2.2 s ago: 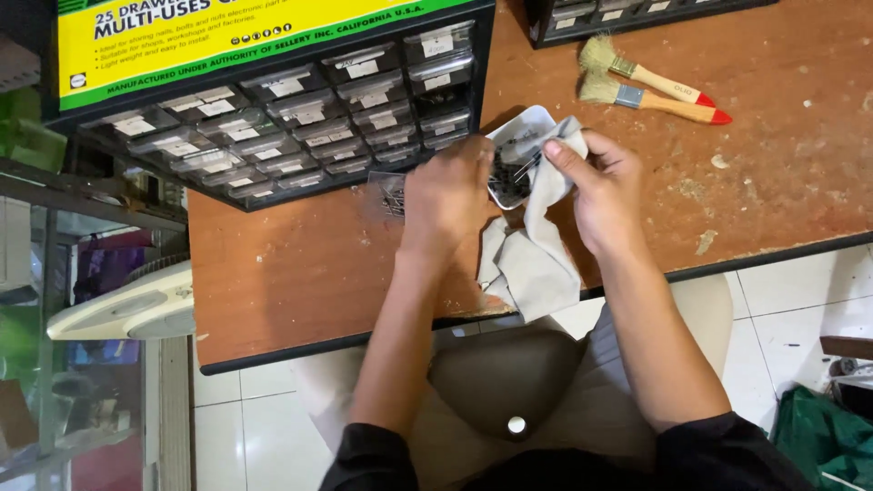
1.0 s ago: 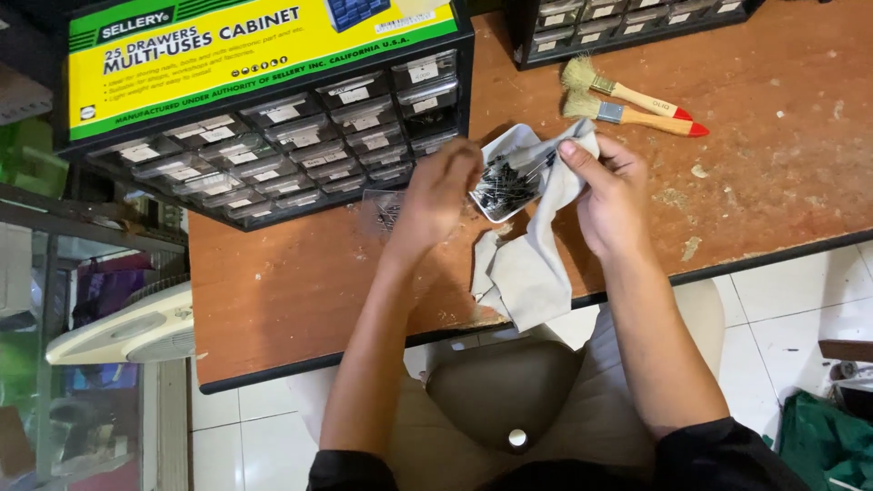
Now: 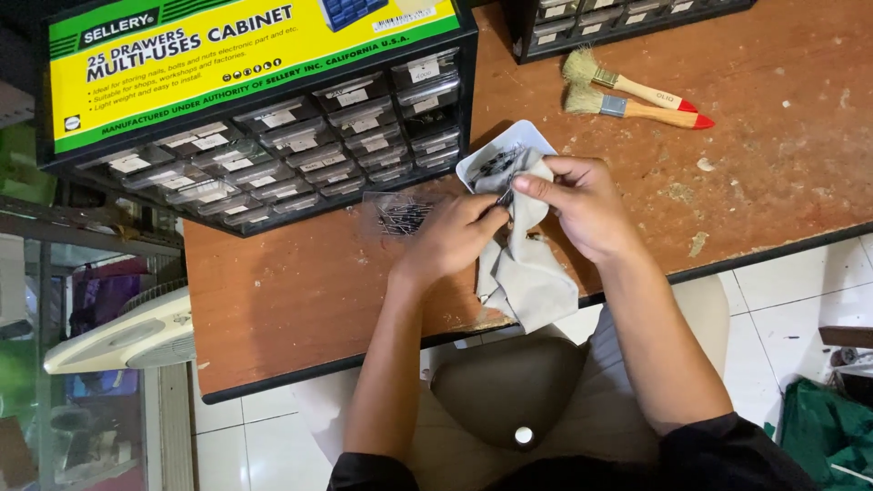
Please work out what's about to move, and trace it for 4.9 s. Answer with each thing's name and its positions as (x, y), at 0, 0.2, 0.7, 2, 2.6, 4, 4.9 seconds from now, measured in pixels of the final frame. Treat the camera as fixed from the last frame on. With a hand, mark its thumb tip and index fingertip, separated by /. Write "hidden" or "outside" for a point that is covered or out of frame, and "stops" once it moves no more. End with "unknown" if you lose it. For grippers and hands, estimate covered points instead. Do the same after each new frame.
left hand: (506, 214)/(501, 234) (508, 215)/(499, 235) (509, 192)/(500, 203) (486, 222)/(475, 214) (481, 250)/(488, 232) (464, 251)/(466, 245) (444, 194)/(451, 202)
right hand: (510, 180)/(518, 183) (505, 185)/(515, 189) (520, 156)/(526, 165) (554, 141)/(559, 142) (558, 140)/(562, 141) (552, 144)/(558, 145) (548, 146)/(553, 145)

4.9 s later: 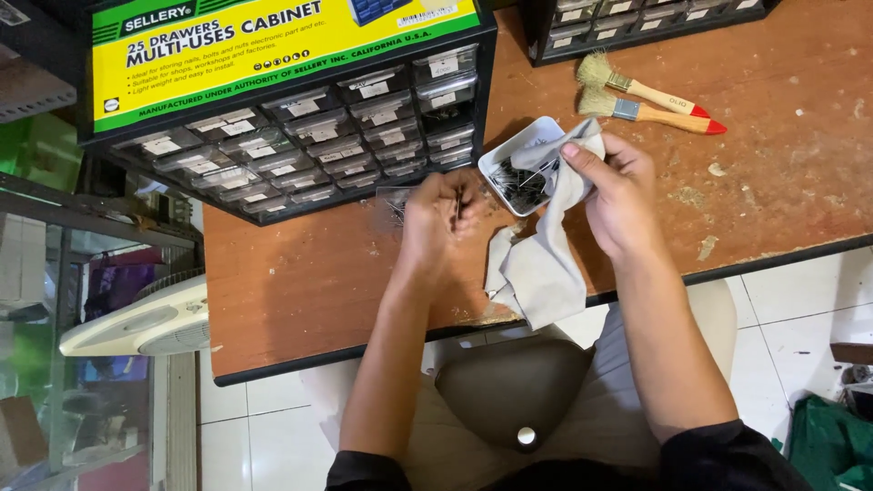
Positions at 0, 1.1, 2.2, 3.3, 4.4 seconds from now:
light grey cloth: (548, 245) (541, 250) (540, 246) (530, 250) (526, 251)
bunch of small black wire-lead components: (457, 205) (471, 197) (491, 196) (484, 194) (481, 196)
left hand: (457, 189)/(464, 198) (461, 153)/(480, 181) (520, 174)/(528, 176) (504, 187)/(508, 192) (505, 187)/(507, 196)
right hand: (560, 145)/(566, 145) (541, 157)/(546, 155) (546, 156)/(549, 143) (521, 174)/(527, 165) (519, 177)/(519, 165)

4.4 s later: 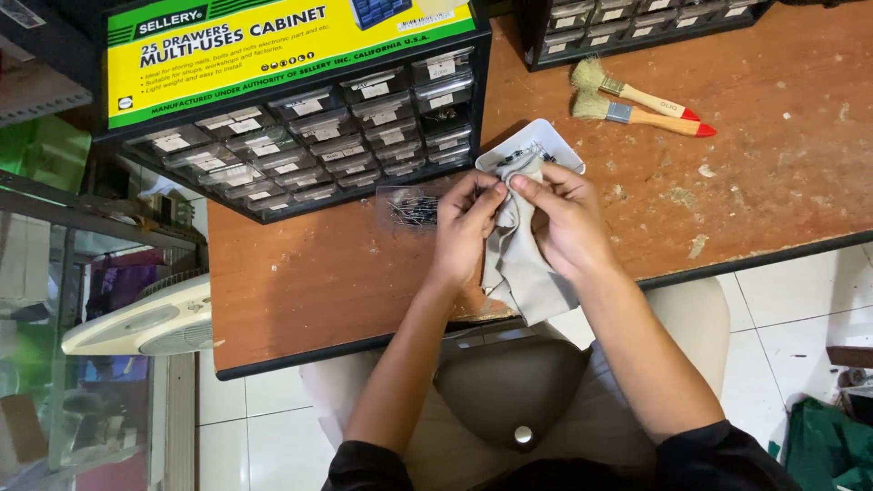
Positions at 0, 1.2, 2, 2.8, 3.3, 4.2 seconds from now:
light grey cloth: (522, 248) (542, 241) (529, 243) (523, 255) (523, 250) (523, 246)
bunch of small black wire-lead components: (479, 194) (444, 191) (467, 199) (464, 189) (474, 201) (448, 200)
left hand: (502, 185)/(504, 194) (479, 176)/(481, 179) (508, 185)/(503, 183) (480, 169)/(491, 164) (509, 189)/(507, 206) (493, 200)/(486, 190)
right hand: (515, 176)/(516, 165) (559, 146)/(555, 143) (523, 170)/(524, 167) (498, 195)/(501, 198) (508, 191)/(512, 187) (518, 165)/(519, 160)

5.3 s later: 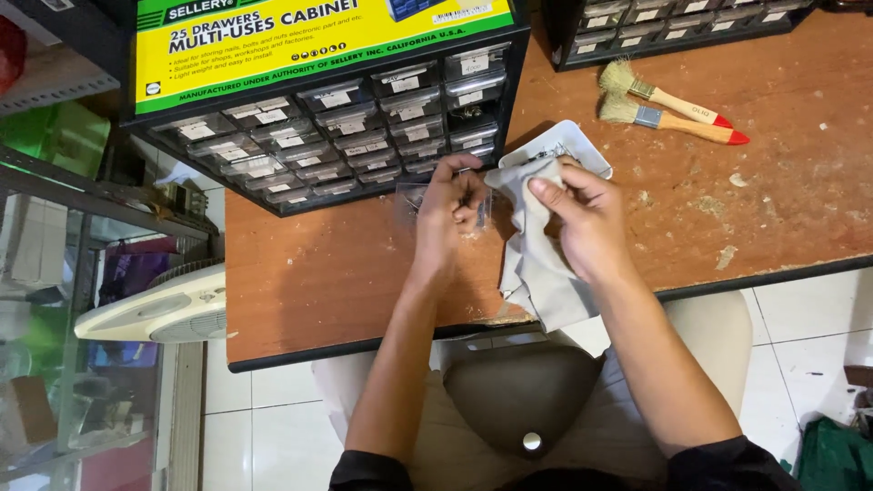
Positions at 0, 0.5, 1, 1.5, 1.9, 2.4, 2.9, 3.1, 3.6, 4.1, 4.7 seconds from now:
light grey cloth: (540, 252) (542, 253) (539, 247) (536, 249) (527, 254) (522, 255) (526, 251) (527, 249) (521, 244) (538, 248) (537, 237)
bunch of small black wire-lead components: (461, 202) (481, 197) (475, 205) (470, 207) (473, 216) (486, 227) (490, 228) (493, 233) (483, 232) (483, 200) (470, 204)
left hand: (463, 182)/(476, 163) (507, 189)/(514, 182) (514, 198)/(508, 191) (506, 197)/(500, 194) (497, 203)/(496, 197) (499, 212)/(503, 210) (507, 208)/(511, 207) (510, 214)/(514, 212) (503, 208)/(503, 204) (501, 180)/(499, 177) (495, 180)/(495, 179)
right hand: (523, 182)/(526, 179) (528, 178)/(529, 177) (540, 164)/(539, 162) (526, 169)/(528, 173) (505, 184)/(510, 191) (521, 196)/(526, 206) (530, 195)/(535, 207) (531, 195)/(536, 208) (511, 185)/(517, 196) (514, 169)/(533, 185) (519, 162)/(525, 169)

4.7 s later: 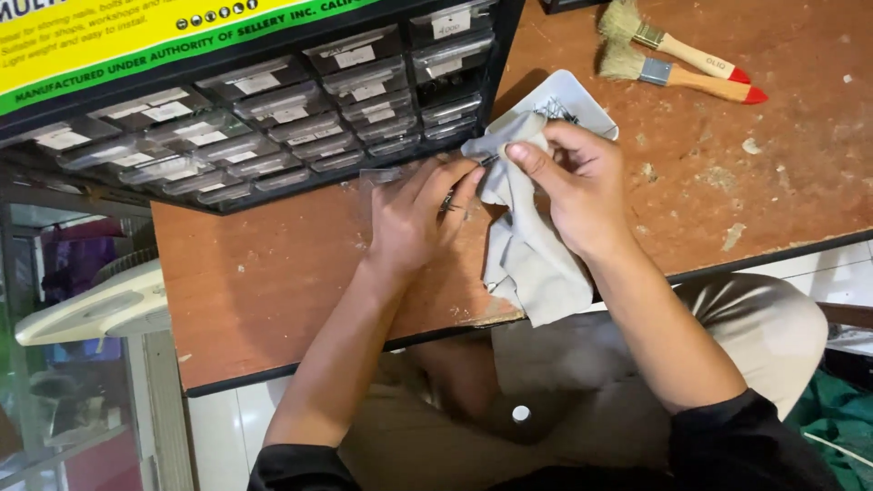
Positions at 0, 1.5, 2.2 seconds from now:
bunch of small black wire-lead components: (450, 200) (467, 185) (458, 181)
left hand: (478, 171)/(478, 169) (497, 157)/(496, 156) (496, 158)/(490, 144)

